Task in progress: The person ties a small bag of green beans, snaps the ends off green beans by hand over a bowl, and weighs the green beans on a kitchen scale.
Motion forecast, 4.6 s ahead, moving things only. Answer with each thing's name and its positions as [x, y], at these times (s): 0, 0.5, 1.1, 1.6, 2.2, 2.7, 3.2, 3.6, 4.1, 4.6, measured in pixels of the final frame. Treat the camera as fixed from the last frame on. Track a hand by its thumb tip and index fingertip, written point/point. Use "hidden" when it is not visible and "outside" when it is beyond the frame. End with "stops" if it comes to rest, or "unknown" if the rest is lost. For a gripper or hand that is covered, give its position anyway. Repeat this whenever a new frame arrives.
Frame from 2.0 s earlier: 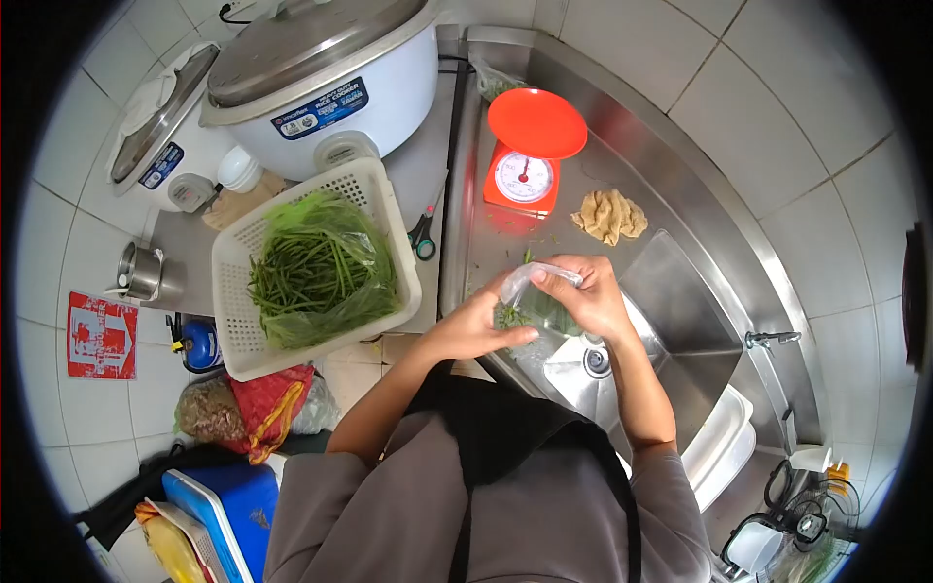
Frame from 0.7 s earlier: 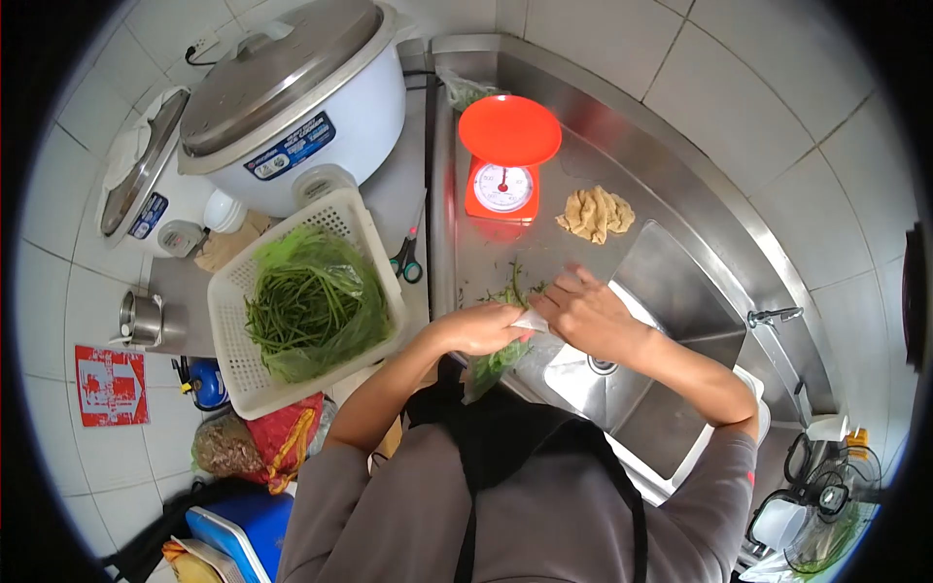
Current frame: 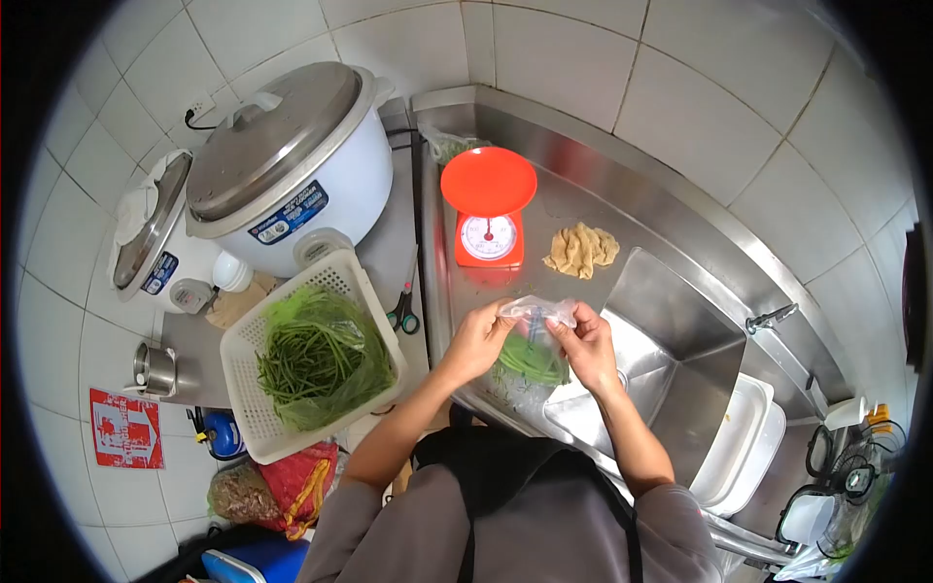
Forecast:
small clear bag of green beans: [532, 350] [539, 223] [527, 348] [527, 368] [525, 363] [510, 368] [522, 365] [526, 364] [525, 366] [516, 368]
left hand: [520, 312]/[522, 311] [476, 271]/[498, 264] [526, 293]/[520, 299] [535, 349]/[538, 346] [522, 325]/[514, 328] [520, 331]/[515, 331] [521, 343]/[517, 337] [517, 337]/[514, 330] [517, 347]/[514, 341] [510, 329]/[501, 332]
right hand: [550, 319]/[547, 317] [573, 279]/[556, 280] [536, 322]/[532, 294] [537, 338]/[545, 339] [541, 321]/[535, 326] [532, 349]/[526, 339] [527, 336]/[529, 320] [529, 329]/[522, 326] [534, 319]/[529, 324] [525, 336]/[526, 337]

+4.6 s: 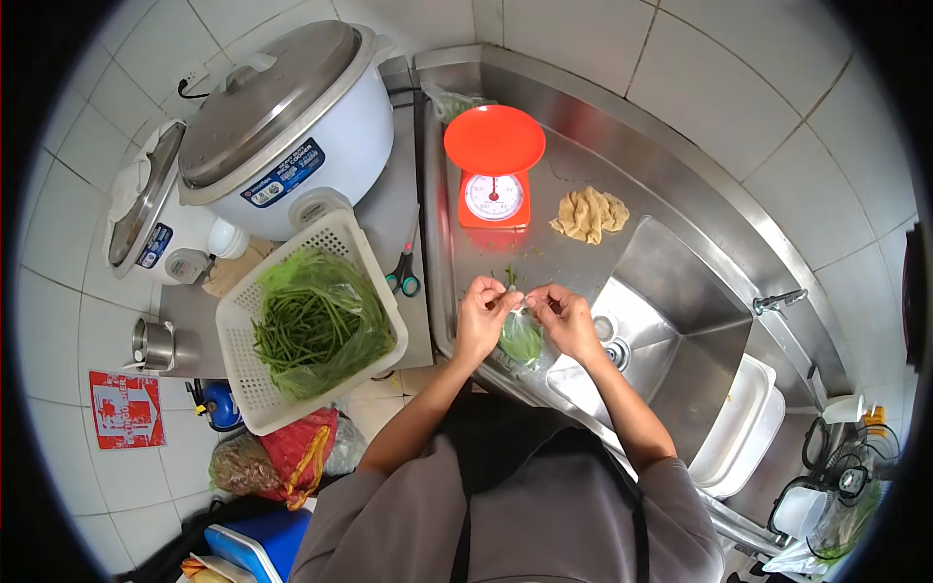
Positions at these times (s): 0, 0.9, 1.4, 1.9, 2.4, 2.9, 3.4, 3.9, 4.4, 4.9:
small clear bag of green beans: [520, 335] [519, 335] [520, 339] [525, 332] [519, 339] [527, 330] [522, 313] [514, 309] [519, 293] [536, 312]
tan cleaning cloth: [589, 214] [589, 214] [589, 214] [589, 214] [589, 214] [589, 214] [589, 214] [570, 152] [607, 178] [600, 168]
left hand: [515, 293]/[506, 297] [514, 304]/[504, 303] [513, 306]/[504, 291] [512, 298]/[511, 291] [514, 299]/[509, 300] [513, 306]/[513, 302] [496, 307]/[508, 295] [482, 307]/[493, 298] [486, 290]/[499, 280] [501, 304]/[513, 297]
right hand: [531, 302]/[531, 302] [523, 296]/[519, 291] [518, 298]/[517, 301] [524, 295]/[527, 292] [518, 291]/[517, 293] [524, 287]/[526, 296] [535, 266]/[536, 261] [554, 157]/[551, 146] [614, 193]/[617, 175] [593, 185]/[592, 176]

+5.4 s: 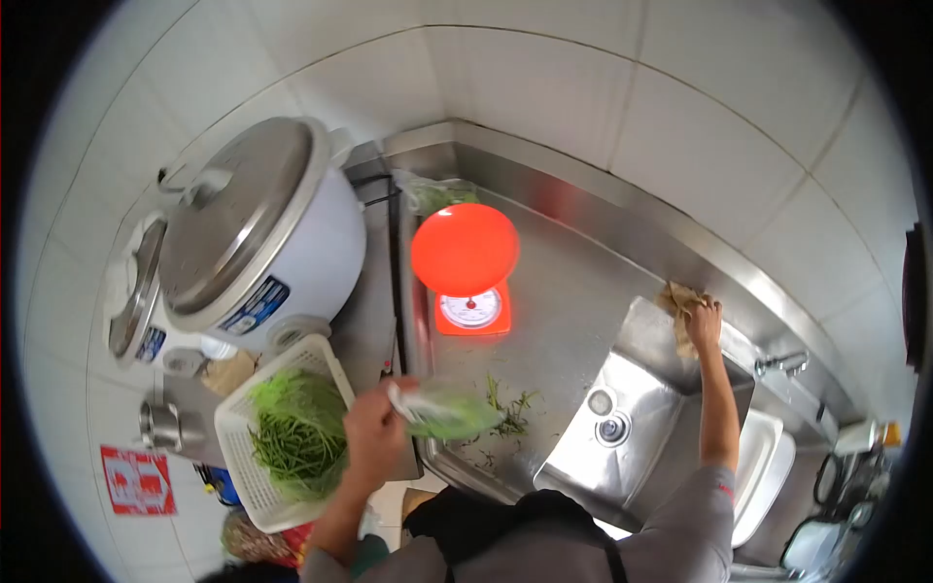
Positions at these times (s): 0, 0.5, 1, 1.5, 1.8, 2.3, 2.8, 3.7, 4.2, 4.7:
small clear bag of green beans: [446, 412] [374, 218] [419, 198] hidden hidden hidden hidden [426, 197] stops
small clear bag of green beans: [442, 195] [442, 195] [472, 175] [379, 262] [230, 527] [206, 566] [198, 524] [554, 492] [582, 419] [514, 481]
left hand: [397, 406]/[407, 390] [346, 200]/[339, 192] [402, 181]/[394, 181] [356, 226]/[339, 217] [189, 479]/[188, 474] [176, 549]/[158, 540] [171, 514]/[164, 506] [525, 463]/[508, 452] [498, 406]/[506, 401] [507, 437]/[515, 430]
right hand: [688, 310]/[687, 307] [474, 186]/[476, 179] [489, 174]/[490, 168] [409, 172]/[404, 115] [243, 516]/[185, 461] [218, 527]/[194, 525] [192, 475]/[182, 462] [641, 446]/[650, 437] [614, 428]/[611, 413] [564, 455]/[560, 442]

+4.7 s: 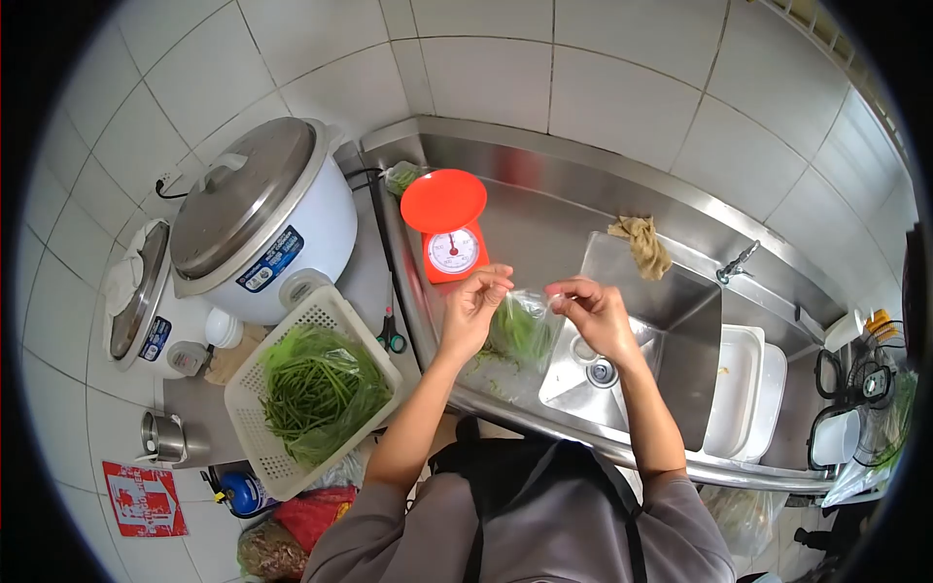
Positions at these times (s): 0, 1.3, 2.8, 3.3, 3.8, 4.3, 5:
small clear bag of green beans: [519, 328] [530, 369] [516, 353] [525, 351] [518, 348] [512, 338] [522, 346]
left hand: [504, 283]/[509, 284] [513, 340]/[515, 336] [506, 337]/[500, 333] [509, 337]/[508, 332] [508, 327]/[504, 321] [508, 321]/[501, 316] [494, 333]/[491, 333]
right hand: [554, 303]/[548, 294] [522, 343]/[515, 338] [524, 330]/[515, 321] [518, 327]/[510, 326] [519, 319]/[523, 320] [517, 324]/[520, 323] [537, 326]/[544, 322]

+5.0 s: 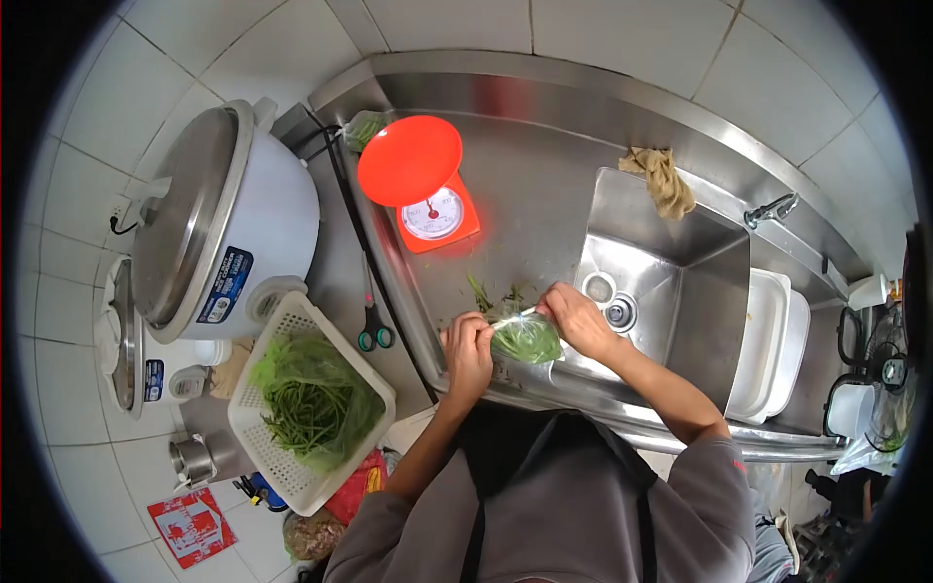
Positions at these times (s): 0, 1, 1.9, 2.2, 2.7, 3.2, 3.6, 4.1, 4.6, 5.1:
small clear bag of green beans: [525, 338] [534, 330] [536, 331] [535, 327] [537, 327] [542, 317] [542, 138] [421, 113] stops
translucent white plastic bowl: [851, 410] [851, 410] [851, 410] [851, 410] [851, 410] [851, 410] [851, 410] [851, 410] [852, 407] [879, 414]
left hand: [489, 326]/[486, 326] [520, 311]/[515, 309] [522, 316]/[519, 301] [523, 316]/[520, 307] [528, 318]/[523, 306] [515, 334]/[510, 312] [487, 367]/[487, 341] [510, 352]/[510, 333] [518, 354]/[502, 333] [520, 346]/[465, 351]
right hand: [542, 309]/[549, 304] [529, 304]/[526, 294] [528, 310]/[529, 317] [531, 311]/[534, 312] [534, 311]/[533, 315] [538, 367]/[546, 330] [531, 172]/[541, 135] [709, 265]/[714, 249] [844, 416]/[859, 416] [869, 445]/[875, 443]

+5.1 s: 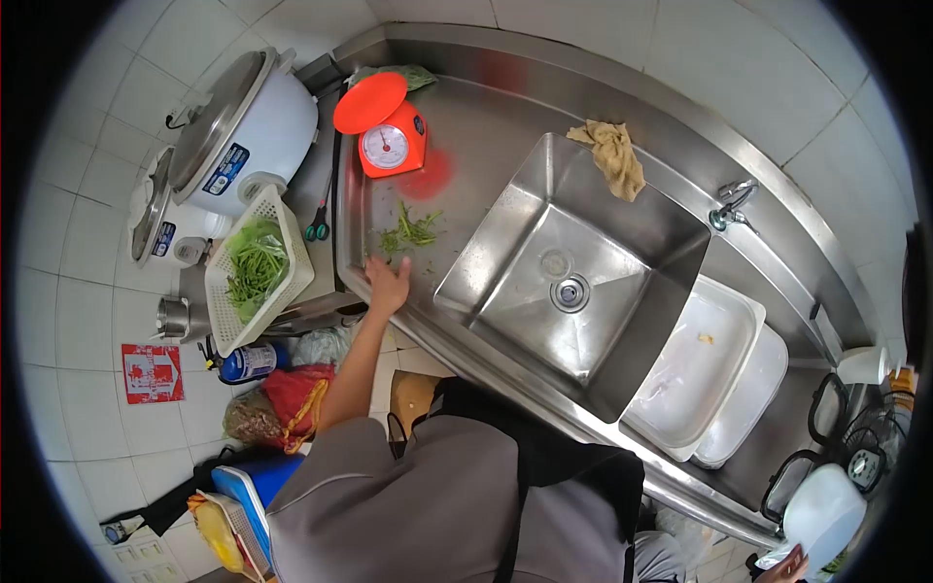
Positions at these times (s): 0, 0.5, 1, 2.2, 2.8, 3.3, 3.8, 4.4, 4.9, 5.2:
translucent white plastic bowl: [824, 513] [513, 265] [483, 250] [497, 242] [500, 241] [500, 244] [488, 269] [499, 306] [479, 293] [479, 293]
pile of green bean trimmings: [410, 230] [420, 229] [443, 230] [506, 249] [503, 245] [498, 247] [489, 271] [496, 300] [485, 297] [485, 297]
left hand: [408, 260]/[372, 256] [409, 211]/[385, 190] [450, 239]/[449, 215] [416, 199]/[406, 171] [403, 277]/[415, 218] [417, 270]/[420, 212] [453, 255]/[453, 216] [491, 283]/[508, 280] [466, 295]/[466, 282] [472, 305]/[473, 294]
right hand: [797, 548]/[806, 549] [549, 294]/[544, 292] [527, 282]/[520, 279] [544, 285]/[538, 280] [545, 288]/[543, 285] [547, 292]/[541, 287] [519, 304]/[513, 300] [529, 326]/[529, 326] [635, 252]/[642, 231] [659, 236]/[665, 216]

